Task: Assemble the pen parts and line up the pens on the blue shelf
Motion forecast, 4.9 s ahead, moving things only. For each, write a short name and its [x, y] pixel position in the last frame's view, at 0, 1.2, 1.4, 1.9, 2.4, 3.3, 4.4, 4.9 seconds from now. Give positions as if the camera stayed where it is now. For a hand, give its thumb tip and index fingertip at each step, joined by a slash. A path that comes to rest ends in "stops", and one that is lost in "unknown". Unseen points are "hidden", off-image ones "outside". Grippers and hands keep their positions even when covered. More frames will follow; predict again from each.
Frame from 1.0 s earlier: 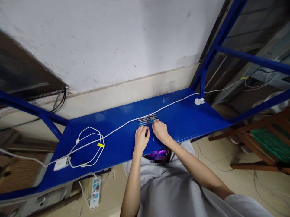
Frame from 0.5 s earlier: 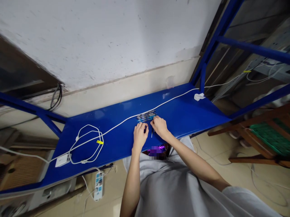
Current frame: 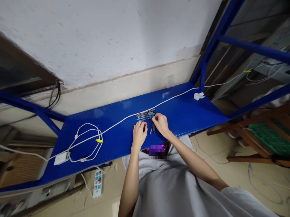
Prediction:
right hand: [155, 117]/[155, 121] [154, 113]/[157, 116] [154, 113]/[157, 117] [154, 113]/[156, 117] [153, 113]/[158, 114] [153, 113]/[158, 112] [149, 118]/[150, 120] [147, 119]/[150, 122]

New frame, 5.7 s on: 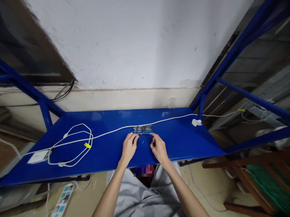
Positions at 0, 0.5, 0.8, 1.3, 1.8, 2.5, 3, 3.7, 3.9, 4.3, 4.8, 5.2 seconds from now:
left hand: [137, 136]/[140, 138] [138, 137]/[140, 139] [138, 137]/[139, 139] [137, 136]/[139, 139] [138, 138]/[140, 140] [140, 138]/[141, 140] [136, 137]/[138, 138] [138, 138]/[140, 140] [138, 138]/[140, 140] [138, 139]/[140, 140] [138, 139]/[140, 140] [141, 141]/[143, 139]
right hand: [154, 144]/[149, 135] [147, 142]/[142, 138] [143, 142]/[140, 143] [146, 136]/[145, 137] [146, 135]/[144, 136] [147, 134]/[148, 133] [148, 137]/[147, 137] [149, 136]/[148, 136] [150, 136]/[148, 136] [150, 136]/[148, 136] [150, 136]/[148, 136] [146, 140]/[145, 139]

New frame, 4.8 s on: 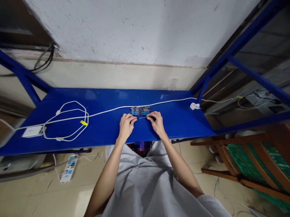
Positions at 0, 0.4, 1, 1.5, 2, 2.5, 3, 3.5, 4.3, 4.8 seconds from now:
black pen grip section: hidden [146, 120] [142, 118] [141, 117] [141, 116] [143, 114] [142, 114] [142, 113] [142, 115] [142, 117]
dark pen barrel: [132, 121] [134, 122] [138, 118] [138, 117] [137, 116] [137, 115] [137, 114] [137, 114] [138, 115] [137, 117]
left hand: [136, 118]/[137, 119] [139, 120]/[141, 119] [140, 118]/[141, 118] [140, 119]/[141, 118] [135, 118]/[141, 112] [140, 117]/[143, 109] [139, 116]/[139, 113] [138, 115]/[136, 110] [139, 116]/[140, 114] [139, 117]/[140, 116]
right hand: [148, 116]/[146, 116] [143, 119]/[143, 119] [143, 115]/[141, 118] [142, 115]/[141, 117] [142, 117]/[139, 116] [144, 113]/[142, 116] [145, 112]/[144, 118] [147, 112]/[145, 117] [146, 114]/[145, 119] [145, 114]/[144, 119]

